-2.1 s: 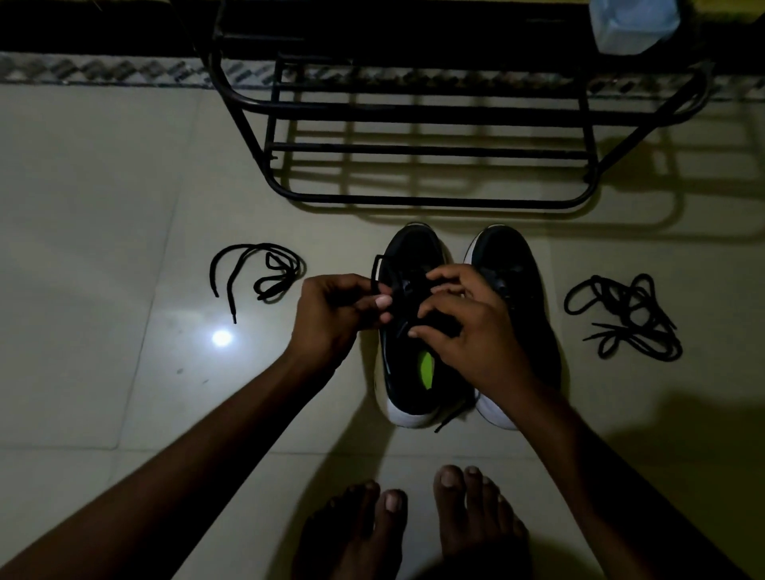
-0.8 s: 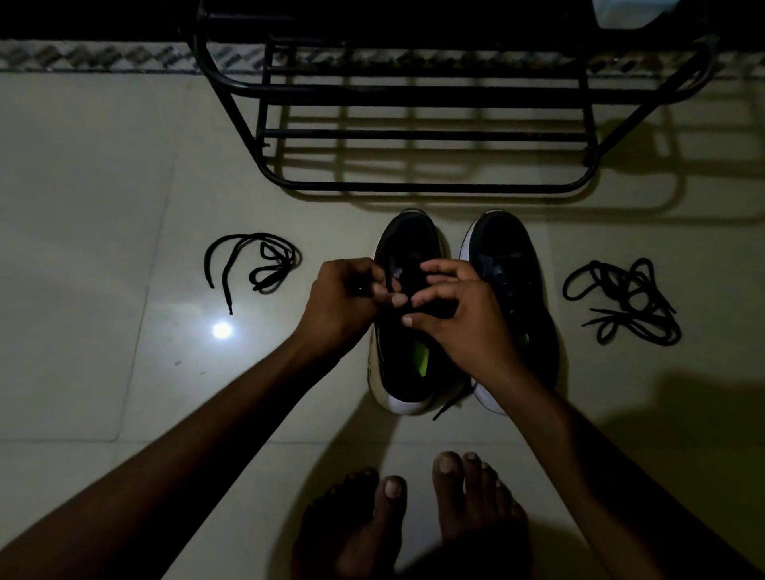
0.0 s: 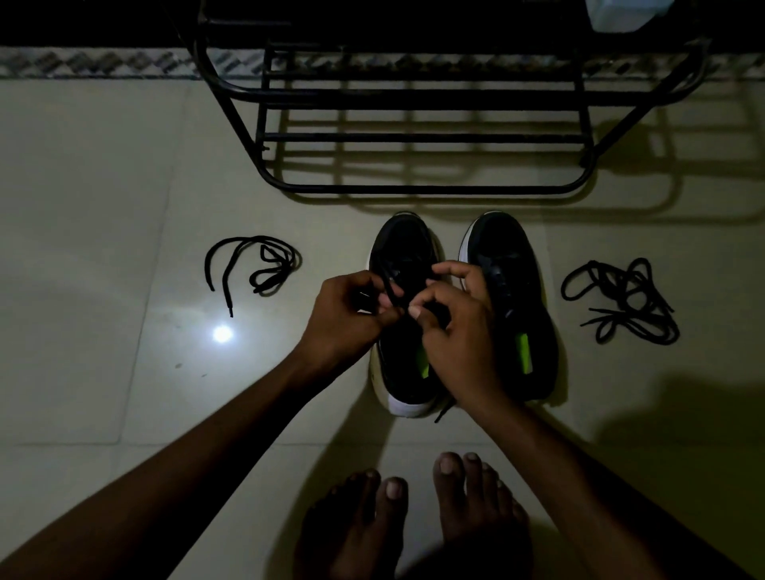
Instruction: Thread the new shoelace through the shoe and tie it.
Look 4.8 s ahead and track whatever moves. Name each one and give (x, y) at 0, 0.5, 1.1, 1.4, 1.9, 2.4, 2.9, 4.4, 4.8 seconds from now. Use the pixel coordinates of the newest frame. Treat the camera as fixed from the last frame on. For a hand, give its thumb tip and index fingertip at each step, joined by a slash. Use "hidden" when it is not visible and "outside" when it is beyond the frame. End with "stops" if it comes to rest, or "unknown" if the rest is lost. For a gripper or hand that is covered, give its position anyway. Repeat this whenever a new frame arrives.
black shoelace of the sneaker: (400, 304) (410, 306) (410, 323) (412, 325) (413, 331) (404, 336) (390, 326) (416, 298) (417, 301)
left hand: (398, 314)/(398, 302) (389, 312)/(393, 303) (391, 310)/(396, 284) (392, 332)/(398, 328) (385, 351)/(393, 352) (398, 320)/(401, 309) (363, 312)/(354, 324) (402, 294)/(399, 285) (402, 296)/(393, 283)
right hand: (419, 308)/(419, 309) (478, 283)/(475, 285) (426, 335)/(425, 348) (440, 318)/(446, 340) (444, 343)/(450, 341) (405, 366)/(407, 349) (392, 371)/(413, 353) (435, 293)/(453, 286) (441, 294)/(445, 290)

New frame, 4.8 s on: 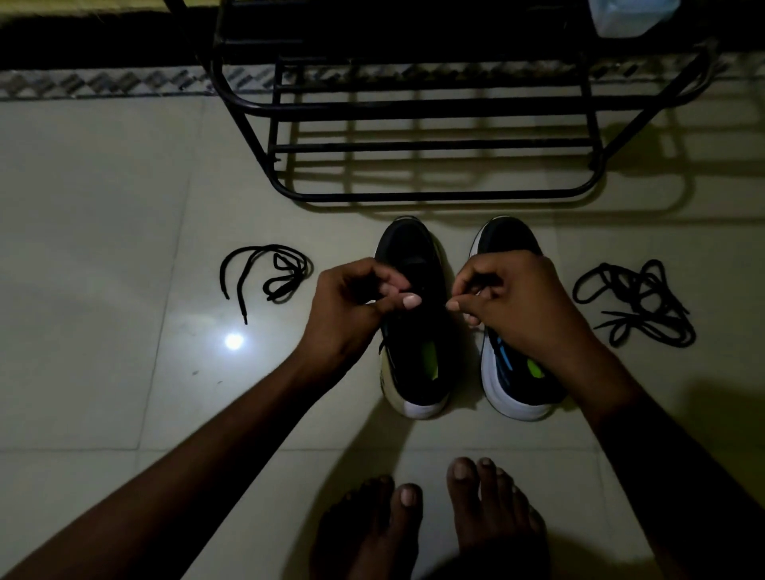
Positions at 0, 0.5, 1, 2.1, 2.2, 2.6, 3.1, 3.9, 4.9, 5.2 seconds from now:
black shoelace of the sneaker: (428, 306) (422, 311) (417, 310) (420, 301) (423, 300) (421, 304) (419, 299) (413, 294) (430, 298) (423, 298)
left hand: (414, 302)/(405, 289) (348, 316)/(367, 313) (390, 327)/(398, 318) (403, 311)/(414, 305) (405, 313)/(418, 307) (418, 314)/(414, 273) (411, 303)/(412, 296) (408, 286)/(417, 282) (426, 306)/(426, 304) (413, 311)/(423, 303)
right hand: (452, 299)/(456, 295) (493, 308)/(479, 312) (444, 320)/(445, 318) (441, 301)/(435, 287) (441, 302)/(434, 286) (437, 303)/(438, 299) (437, 294)/(431, 296) (423, 313)/(412, 305) (446, 293)/(435, 281) (434, 299)/(433, 288)

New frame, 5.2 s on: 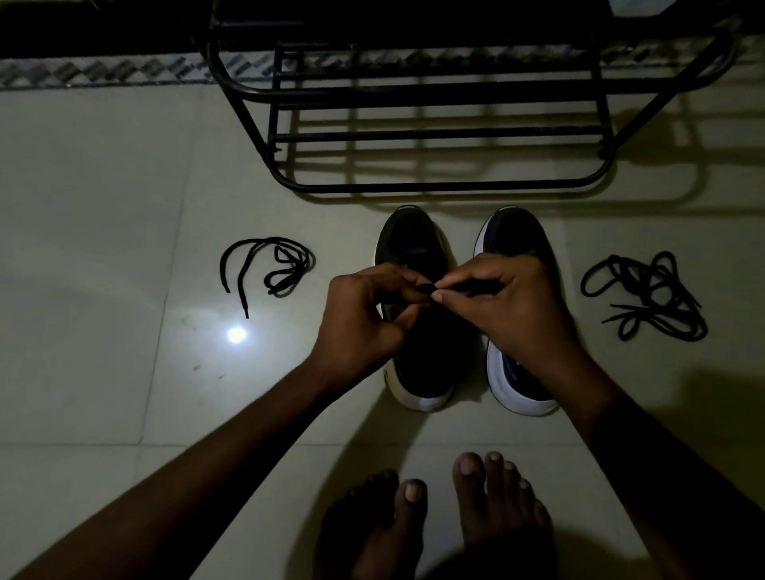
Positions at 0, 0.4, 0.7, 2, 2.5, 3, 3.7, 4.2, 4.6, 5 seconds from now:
black shoelace of the sneaker: (428, 291) (428, 294) (425, 294) (418, 298) (421, 294) (424, 296) (415, 295) (405, 298) (397, 301) (397, 301)
loose black shoelace: (274, 265) (274, 265) (274, 265) (274, 265) (274, 265) (274, 265) (274, 265) (274, 265) (269, 273) (296, 283)
left hand: (418, 305)/(428, 296) (419, 291)/(413, 271) (416, 295)/(416, 284) (372, 300)/(385, 297) (376, 298)/(386, 295) (387, 298)/(394, 295) (371, 290)/(368, 287) (249, 306)/(238, 308) (243, 316)/(244, 305) (308, 325)/(287, 268)
right hand: (439, 292)/(438, 280) (436, 287)/(428, 279) (437, 289)/(432, 281) (489, 297)/(467, 297) (484, 294)/(474, 295) (483, 293)/(473, 289) (460, 290)/(466, 281) (328, 283)/(321, 262) (308, 305)/(293, 298) (293, 282)/(302, 289)

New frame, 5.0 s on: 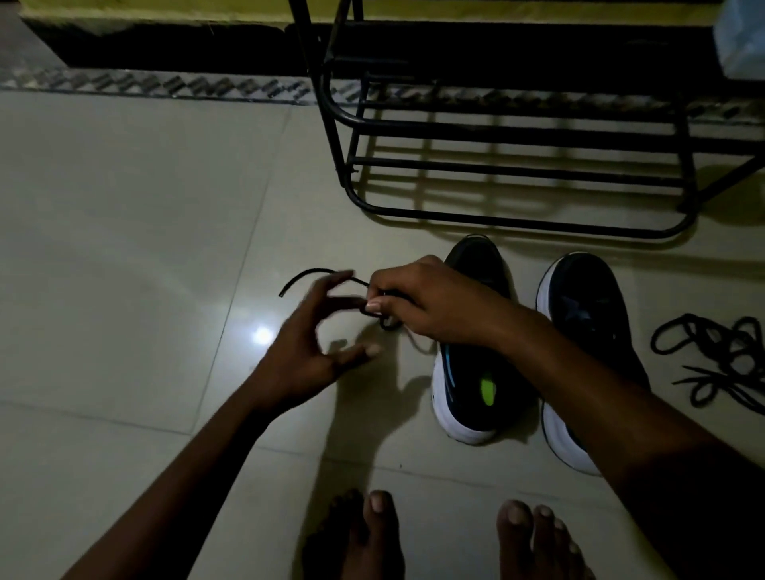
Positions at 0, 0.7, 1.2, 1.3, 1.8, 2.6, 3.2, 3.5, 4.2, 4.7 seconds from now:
loose black shoelace: (371, 301) (364, 295) (356, 284) (344, 286) (367, 290) (376, 293) (375, 303) (382, 299) (386, 304) (389, 307)
left hand: (376, 345)/(361, 286) (283, 318)/(286, 328) (310, 287)/(325, 292) (280, 281)/(291, 274) (313, 247)/(320, 263) (341, 284)/(356, 262) (299, 338)/(311, 332) (351, 328)/(378, 312) (367, 321)/(368, 315) (372, 325)/(373, 318)
right hand: (369, 301)/(375, 309) (429, 280)/(434, 282) (436, 275)/(439, 276) (438, 275)/(441, 278) (456, 268)/(448, 275) (469, 293)/(429, 277) (410, 290)/(409, 288) (407, 279)/(405, 292) (400, 306)/(403, 316) (393, 319)/(389, 327)

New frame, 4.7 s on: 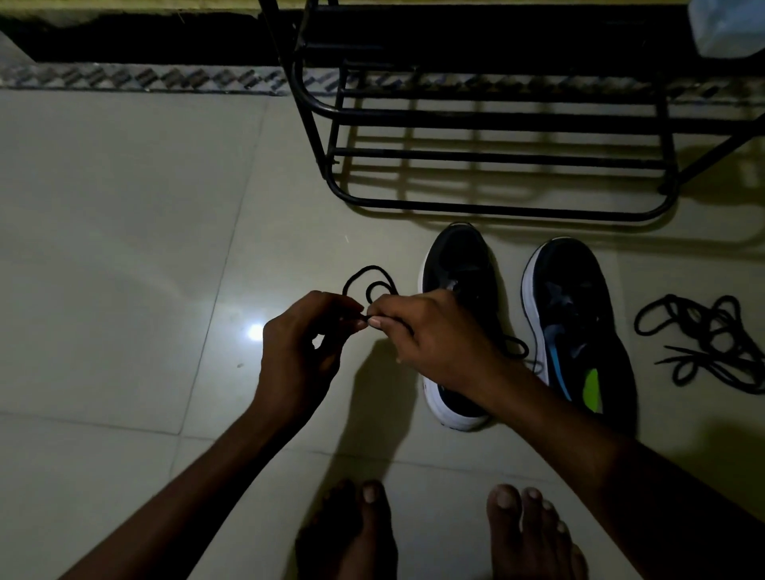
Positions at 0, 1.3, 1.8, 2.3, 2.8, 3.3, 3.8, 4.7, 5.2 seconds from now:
loose black shoelace: (372, 299) (355, 325) (385, 324) (357, 312) (370, 315) (340, 287) (336, 321) (344, 295) (379, 319)
left hand: (355, 318)/(356, 311) (321, 264)/(330, 272) (370, 340)/(380, 331) (339, 293)/(354, 303) (364, 297)/(367, 312) (320, 270)/(332, 273) (332, 258)/(346, 277) (328, 261)/(341, 270) (378, 302)/(386, 320)
right hand: (375, 311)/(373, 319) (357, 343)/(370, 360) (394, 299)/(397, 305) (373, 321)/(388, 339) (384, 300)/(397, 310) (399, 310)/(424, 330) (385, 344)/(402, 356) (368, 342)/(378, 351) (403, 294)/(407, 304)

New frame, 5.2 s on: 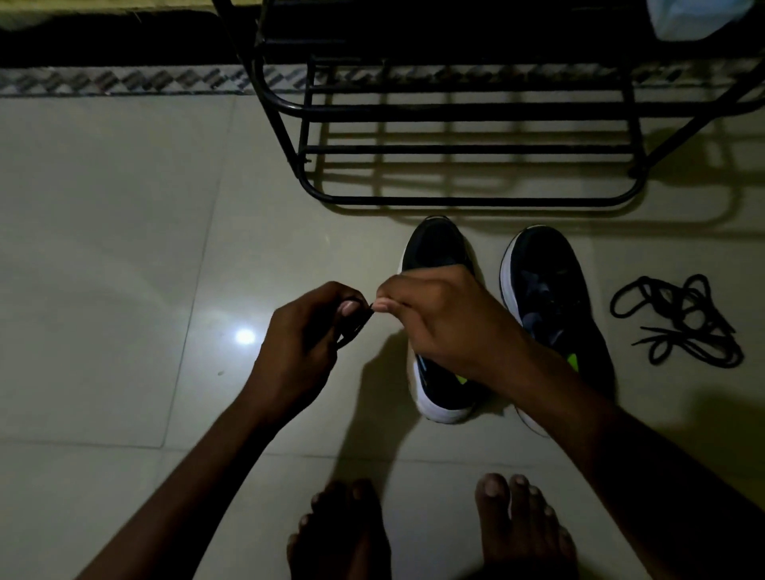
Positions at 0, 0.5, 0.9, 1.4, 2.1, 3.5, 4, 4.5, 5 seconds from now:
loose black shoelace: (355, 318) (349, 321) (327, 309) (353, 312) (351, 322) (399, 335) (525, 312) (701, 344) (635, 313)
left hand: (353, 301)/(362, 319) (343, 287)/(357, 307) (309, 276)/(328, 274) (330, 266)/(343, 254) (344, 271)/(362, 266) (370, 294)/(369, 291) (448, 339)/(450, 355) (639, 370)/(672, 348) (548, 286)/(553, 276)
right hand: (377, 292)/(382, 302) (388, 291)/(397, 312) (427, 285)/(441, 287) (348, 340)/(333, 335) (344, 322)/(333, 318) (395, 309)/(388, 323) (586, 176)/(558, 188) (671, 226)/(665, 242) (600, 271)/(603, 281)

